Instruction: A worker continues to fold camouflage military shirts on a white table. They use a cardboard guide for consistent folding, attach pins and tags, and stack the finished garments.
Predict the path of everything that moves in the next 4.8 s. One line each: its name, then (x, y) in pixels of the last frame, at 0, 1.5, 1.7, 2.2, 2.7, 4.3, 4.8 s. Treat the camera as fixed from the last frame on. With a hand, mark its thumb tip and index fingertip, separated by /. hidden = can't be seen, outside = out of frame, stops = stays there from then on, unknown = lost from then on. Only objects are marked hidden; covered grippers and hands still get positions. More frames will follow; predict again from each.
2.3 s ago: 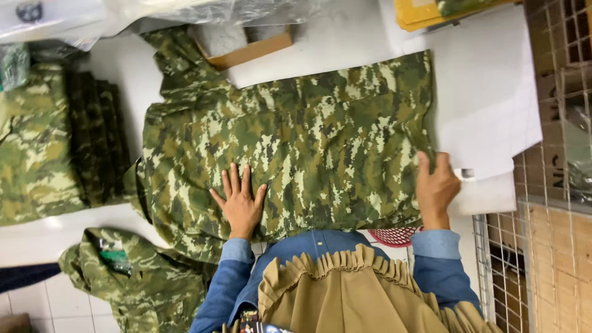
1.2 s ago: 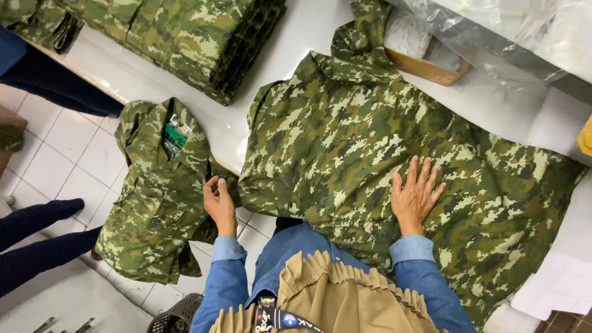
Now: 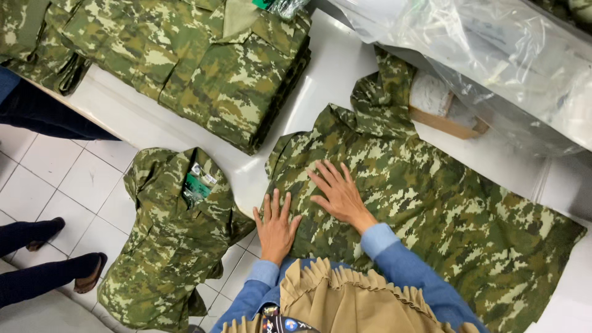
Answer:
camouflage shirt: (407, 203) (407, 203) (407, 203) (392, 214) (388, 210) stops
white cardboard sheet: (575, 296) (575, 296) (575, 296) (575, 296) (582, 283) hidden (377, 218)
left hand: (299, 220)/(288, 198) (348, 185)/(350, 164) (385, 215)/(378, 187) (465, 277)/(476, 254) (483, 278)/(484, 253) (562, 299)/(561, 272) (292, 226)/(298, 211)
right hand: (314, 199)/(314, 172) (469, 238)/(488, 228) (529, 275)/(553, 268) (519, 264)/(525, 255) (577, 237)/outside unknown

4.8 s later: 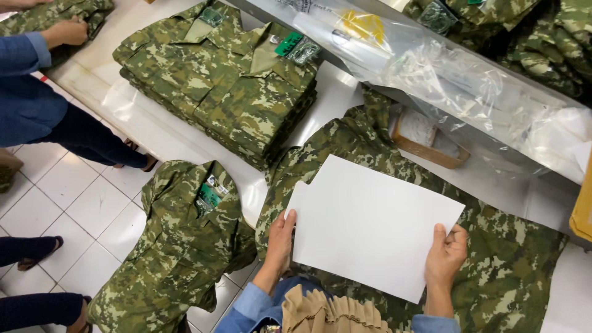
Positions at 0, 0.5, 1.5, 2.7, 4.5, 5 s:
camouflage shirt: (435, 194) (435, 194) (408, 189) (409, 227) (428, 198) (411, 240)
white cardboard sheet: (372, 225) (359, 214) (340, 183) (330, 186) (302, 191) (302, 191)
left hand: (294, 216)/(300, 208) (300, 200)/(301, 201) (269, 182)/(259, 172) (327, 198)/(324, 178) (330, 203)/(322, 177) (317, 199)/(316, 190)
right hand: (443, 230)/(446, 234) (421, 229)/(422, 224) (383, 186)/(391, 179) (367, 225)/(369, 225) (357, 114)/(366, 123) (364, 269)/(366, 260)

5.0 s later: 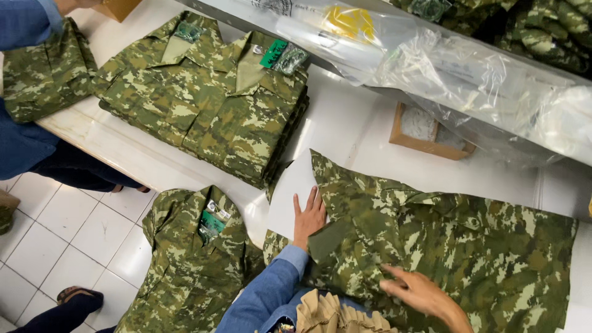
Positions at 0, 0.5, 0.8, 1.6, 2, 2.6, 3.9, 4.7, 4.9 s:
camouflage shirt: (430, 254) (428, 256) (426, 256) (428, 248) (429, 235) (427, 266) stops
left hand: (326, 218)/(324, 208) (334, 219)/(330, 202) (321, 221)/(328, 204) (305, 195)/(304, 182) (312, 184)/(304, 167) (309, 187)/(312, 175) (386, 230)/(377, 200) (371, 232)/(371, 229) (373, 233)/(373, 227)
right hand: (385, 291)/(385, 277) (429, 322)/(424, 315) (336, 221)/(344, 206) (312, 178)/(324, 167) (315, 171)/(317, 173) (322, 211)/(321, 194) (443, 253)/(448, 244) (525, 315)/(524, 291) (406, 245)/(419, 219)

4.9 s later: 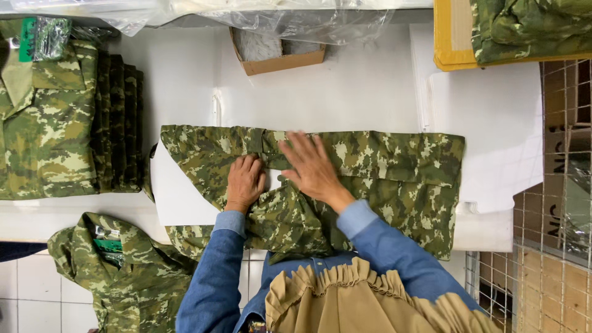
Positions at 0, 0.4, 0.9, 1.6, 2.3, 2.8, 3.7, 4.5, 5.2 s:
camouflage shirt: (314, 190) (314, 190) (314, 190) (294, 197) (313, 188) (311, 195) (313, 177) (293, 190) (293, 190)
left hand: (263, 174)/(261, 169) (264, 177)/(264, 166) (237, 191)/(229, 170) (230, 199)/(227, 177) (225, 209)/(229, 186) (229, 225)/(229, 207) (225, 195)/(223, 201) stops
right hand: (282, 176)/(280, 145) (365, 134)/(382, 114) (267, 168)/(268, 136) (281, 250)/(307, 232) (370, 248)/(374, 238) (355, 181)/(374, 177) (380, 141)/(396, 151) (293, 189)/(310, 160) (318, 176)/(340, 154)

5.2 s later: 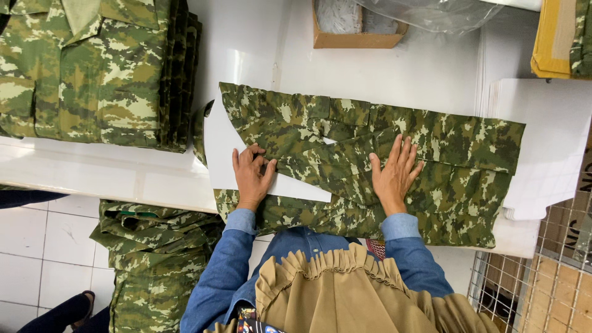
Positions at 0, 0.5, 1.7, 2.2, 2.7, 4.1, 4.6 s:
camouflage shirt: (361, 166) (361, 166) (342, 182) (345, 153) (361, 142) (363, 153) (370, 153)
left hand: (276, 165)/(267, 174) (274, 162)/(266, 170) (258, 176)/(259, 177) (253, 171)/(251, 169) (250, 168)/(245, 169) (323, 165)/(318, 167) (327, 162)/(297, 151)
right hand: (373, 161)/(398, 142) (259, 118)/(259, 87) (322, 230)/(310, 218) (362, 90)/(336, 115) (312, 161)/(332, 163) (516, 170)/(516, 180) (393, 180)/(399, 156)

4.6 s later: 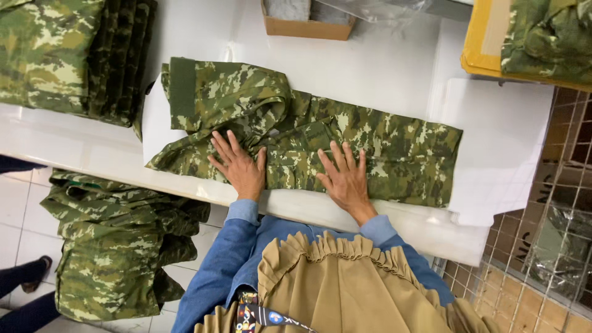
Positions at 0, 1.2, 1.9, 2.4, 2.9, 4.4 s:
camouflage shirt: (305, 143) (255, 132) (248, 126) (262, 127) (291, 130) (262, 130)
left hand: (265, 149)/(230, 134) (176, 134)/(174, 138) (147, 156)/(147, 153) (189, 122)/(189, 130) (198, 131)/(194, 130) (193, 131)/(190, 125)
right hand: (327, 172)/(332, 149) (196, 122)/(202, 106) (183, 124)/(192, 123) (188, 123)/(193, 123) (261, 119)/(285, 93) (187, 121)/(191, 121)

